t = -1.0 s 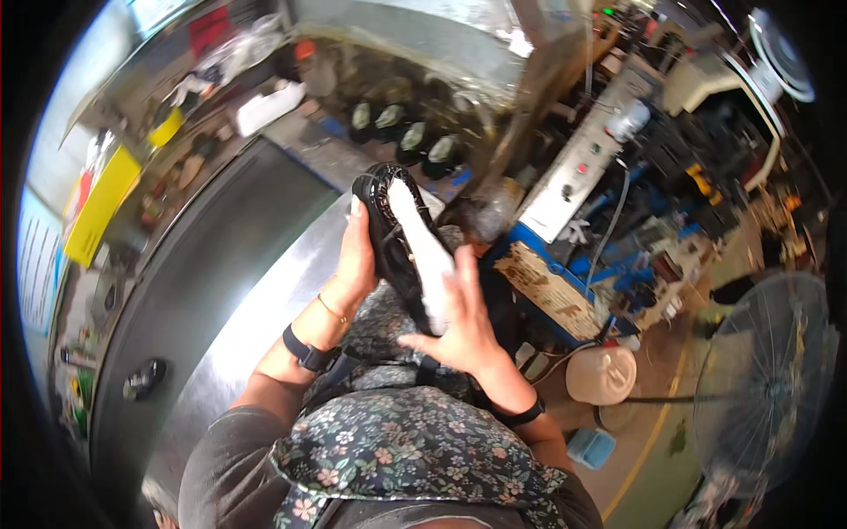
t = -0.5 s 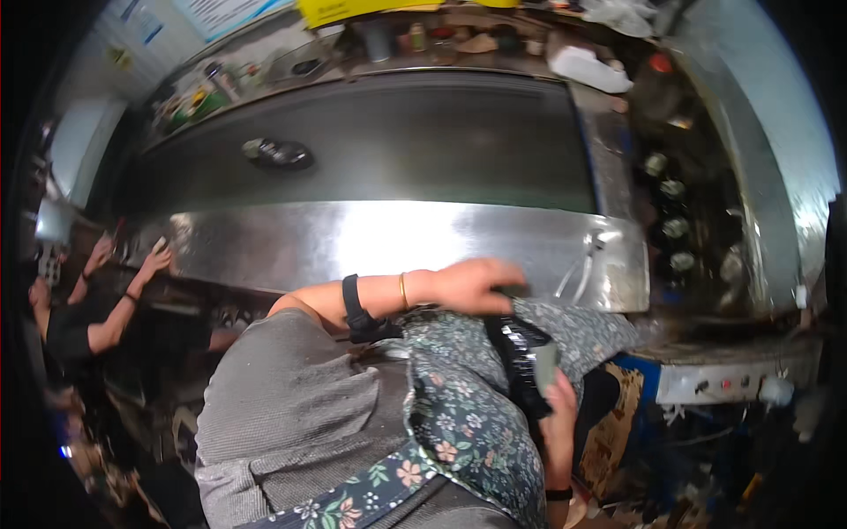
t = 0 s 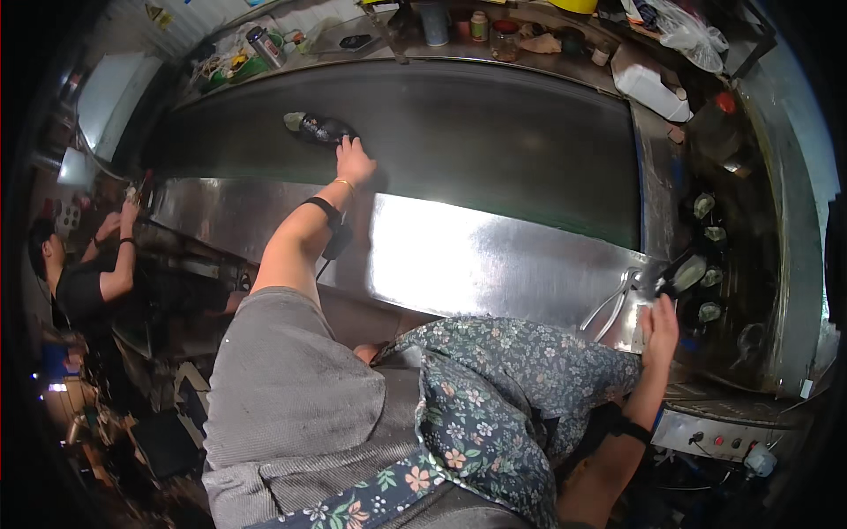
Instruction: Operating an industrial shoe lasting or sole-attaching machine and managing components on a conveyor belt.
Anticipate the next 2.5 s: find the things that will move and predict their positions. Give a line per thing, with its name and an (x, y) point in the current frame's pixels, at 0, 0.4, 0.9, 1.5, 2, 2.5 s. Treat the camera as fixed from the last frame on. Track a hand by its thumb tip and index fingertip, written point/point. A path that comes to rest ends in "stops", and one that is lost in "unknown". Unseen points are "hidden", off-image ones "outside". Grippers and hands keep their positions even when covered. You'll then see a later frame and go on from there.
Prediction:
black shoe on a last: (322, 128) (314, 131) (468, 177) (680, 442) (715, 390) (704, 305)
left hand: (366, 157)/(354, 138) (344, 134)/(342, 123) (410, 144)/(423, 114) (616, 280)/(632, 272) (549, 278)/(552, 268) (569, 338)/(576, 333)
right hand: (658, 305)/(661, 295) (601, 411)/(607, 401) (596, 385)/(603, 375) (636, 410)/(626, 383) (681, 370)/(698, 368) (647, 308)/(669, 299)

